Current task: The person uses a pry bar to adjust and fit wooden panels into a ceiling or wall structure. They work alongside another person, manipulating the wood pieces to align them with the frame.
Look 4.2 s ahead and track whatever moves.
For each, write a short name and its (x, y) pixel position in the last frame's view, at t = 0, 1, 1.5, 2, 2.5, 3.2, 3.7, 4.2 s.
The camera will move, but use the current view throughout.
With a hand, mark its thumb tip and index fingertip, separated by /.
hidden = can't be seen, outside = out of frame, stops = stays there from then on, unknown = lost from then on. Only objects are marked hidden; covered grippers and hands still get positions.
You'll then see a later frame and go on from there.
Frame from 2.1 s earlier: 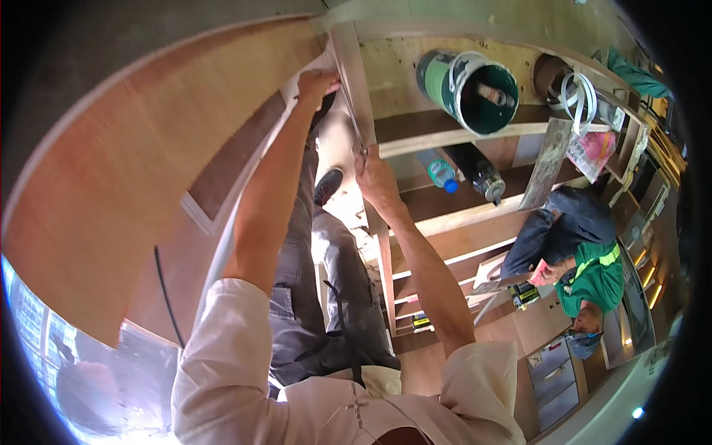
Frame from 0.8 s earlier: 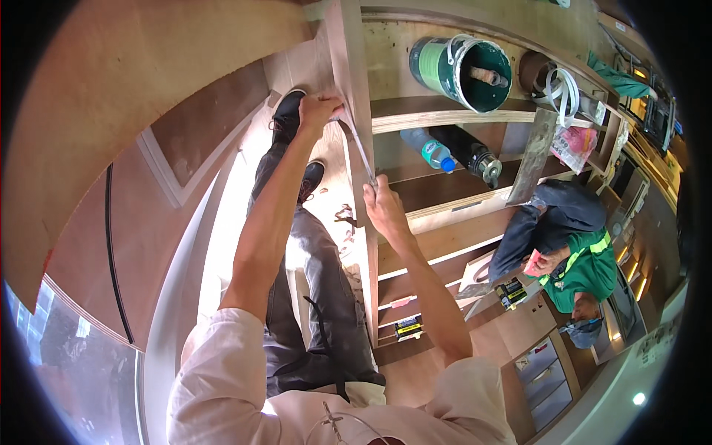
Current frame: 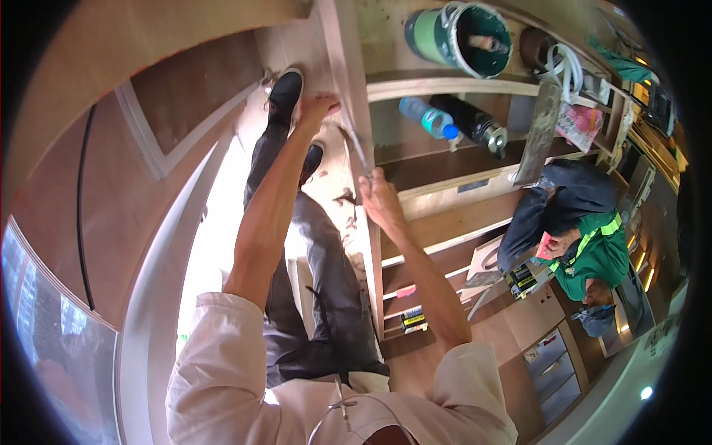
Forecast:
flat metal file (pry bar) with white handle: (359, 149) (367, 186) (365, 191) (368, 202) (376, 189) (369, 149) (359, 127) (349, 18)
left hand: (337, 98)/(337, 97) (350, 137)/(350, 137) (349, 147)/(350, 149) (321, 168)/(318, 164) (281, 212)/(279, 204) (282, 207)/(283, 200) (281, 196)/(282, 189) (276, 179)/(279, 173)
right hand: (363, 177)/(372, 176) (368, 215)/(375, 210) (368, 222)/(376, 216) (375, 226)/(381, 225) (378, 208)/(382, 215) (372, 174)/(374, 182) (363, 137)/(370, 149) (354, 39)/(361, 59)

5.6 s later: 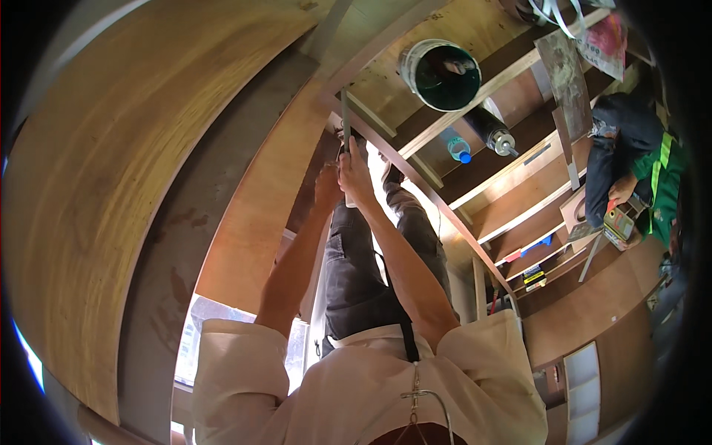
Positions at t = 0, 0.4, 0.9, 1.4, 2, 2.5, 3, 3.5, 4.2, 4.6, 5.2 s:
flat metal file (pry bar) with white handle: (346, 133) (342, 129) (362, 133) (363, 148) (385, 161) (416, 194) (404, 177) (413, 180) (427, 197) (432, 203) (445, 214)
left hand: (343, 174)/(340, 163) (362, 194)/(349, 183) (356, 193)/(352, 184) (358, 188)/(355, 180) (362, 191)/(361, 184) (371, 193)/(368, 184) (405, 180)/(407, 186) (414, 189)/(413, 191) (428, 206)/(427, 207) (408, 211)/(403, 208) (414, 215)/(414, 206)
right hand: (341, 157)/(344, 140) (337, 151)/(342, 136) (355, 149)/(362, 138) (367, 166)/(371, 152) (385, 178)/(388, 164) (411, 223)/(417, 206) (399, 201)/(407, 187) (409, 209)/(412, 198) (429, 224)/(432, 211) (427, 225)/(430, 212) (445, 231)/(446, 218)

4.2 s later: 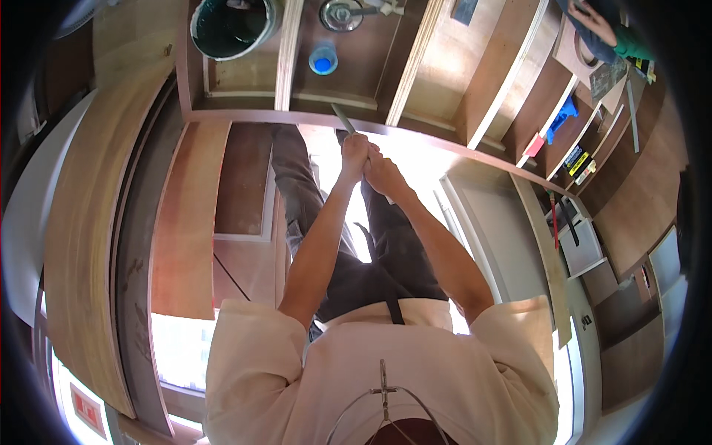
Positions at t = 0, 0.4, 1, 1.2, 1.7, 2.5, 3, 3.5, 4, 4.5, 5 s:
flat metal file (pry bar) with white handle: (352, 130) (368, 132) (392, 136) (415, 141) (446, 154) (367, 170) (346, 136) (353, 132) (362, 124) (375, 127) (382, 131)
left hand: (364, 138)/(366, 140) (337, 157)/(337, 156) (345, 158)/(343, 148) (377, 135)/(370, 119) (383, 123)/(374, 109) (339, 156)/(332, 149) (320, 121)/(323, 108) (337, 119)/(332, 111) (345, 116)/(335, 115) (360, 122)/(348, 115) (360, 123)/(353, 115)
right hand: (365, 159)/(365, 142) (376, 159)/(374, 143) (402, 156)/(399, 140) (425, 171)/(425, 156) (418, 173)/(418, 168) (374, 153)/(374, 146) (363, 158)/(360, 138) (372, 151)/(367, 132) (378, 147)/(371, 128) (391, 149)/(384, 130) (397, 151)/(389, 132)

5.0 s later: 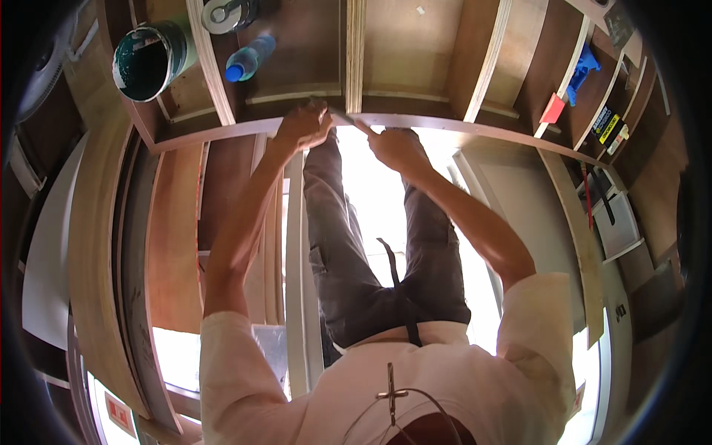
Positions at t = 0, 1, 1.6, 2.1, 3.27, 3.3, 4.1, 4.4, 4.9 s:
flat metal file (pry bar) with white handle: (350, 120) (298, 130) (299, 130) (305, 121) (279, 134) (275, 135) (284, 117) (282, 134) (284, 125)
left hand: (324, 117)/(318, 108) (272, 135)/(277, 117) (280, 123)/(278, 108) (286, 123)/(280, 109) (261, 147)/(257, 125) (257, 144)/(252, 122) (255, 133)/(259, 111) (242, 140)/(236, 119) (287, 173)/(284, 161)
right hand: (370, 142)/(357, 121) (325, 158)/(314, 131) (323, 153)/(310, 130) (329, 142)/(314, 121) (309, 156)/(298, 131) (304, 157)/(292, 133) (307, 138)/(298, 115) (304, 153)/(296, 129) (304, 148)/(295, 126)

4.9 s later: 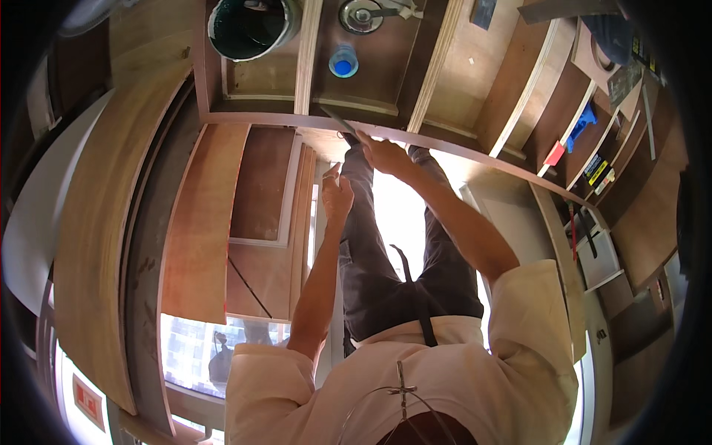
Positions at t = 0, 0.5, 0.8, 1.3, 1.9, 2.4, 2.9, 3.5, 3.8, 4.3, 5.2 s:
flat metal file (pry bar) with white handle: (350, 128) (341, 132) (328, 133) (395, 135) (409, 141) (455, 170) (457, 164) (459, 157) (437, 157) (429, 155) (431, 149)
left hand: (341, 172)/(337, 161) (338, 151)/(350, 148) (319, 149)/(331, 144) (331, 122)/(330, 110) (366, 135)/(367, 121) (373, 124)/(371, 121) (381, 125)/(380, 121) (411, 145)/(416, 133) (415, 151)/(415, 152) (428, 156)/(435, 163) (435, 154)/(440, 155)
right hand: (365, 152)/(359, 131) (356, 154)/(353, 131) (334, 160)/(335, 138) (405, 163)/(404, 139) (421, 164)/(418, 143) (465, 203)/(467, 180) (465, 195)/(468, 174) (464, 184)/(467, 166) (445, 187)/(445, 167) (437, 187)/(438, 166) (447, 176)/(443, 166)

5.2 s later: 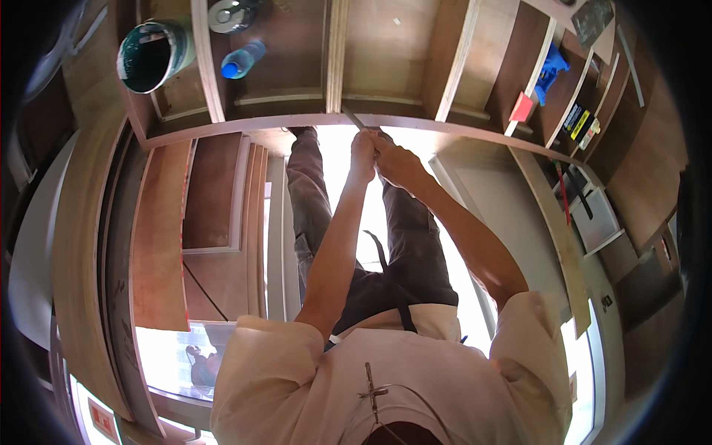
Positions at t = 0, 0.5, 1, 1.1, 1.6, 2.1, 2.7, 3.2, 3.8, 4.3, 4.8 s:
flat metal file (pry bar) with white handle: (362, 127) (364, 119) (384, 128) (390, 118) (405, 129) (420, 124) (429, 125) (409, 136) (371, 134) (357, 132) (411, 127)
left hand: (369, 130)/(375, 131) (377, 125)/(376, 122) (387, 126)/(396, 127) (390, 120)/(400, 122) (407, 128)/(414, 131) (423, 126)/(431, 127) (433, 126)/(438, 136) (376, 159)/(375, 158) (342, 163)/(344, 158) (308, 182)/(305, 173) (312, 179)/(306, 169)
right hand: (380, 153)/(377, 142) (389, 142)/(384, 130) (408, 152)/(398, 132) (411, 146)/(402, 126) (426, 156)/(418, 138) (437, 149)/(432, 131) (449, 153)/(440, 132) (421, 156)/(413, 130) (383, 155)/(380, 130) (361, 150)/(366, 142) (413, 150)/(410, 128)

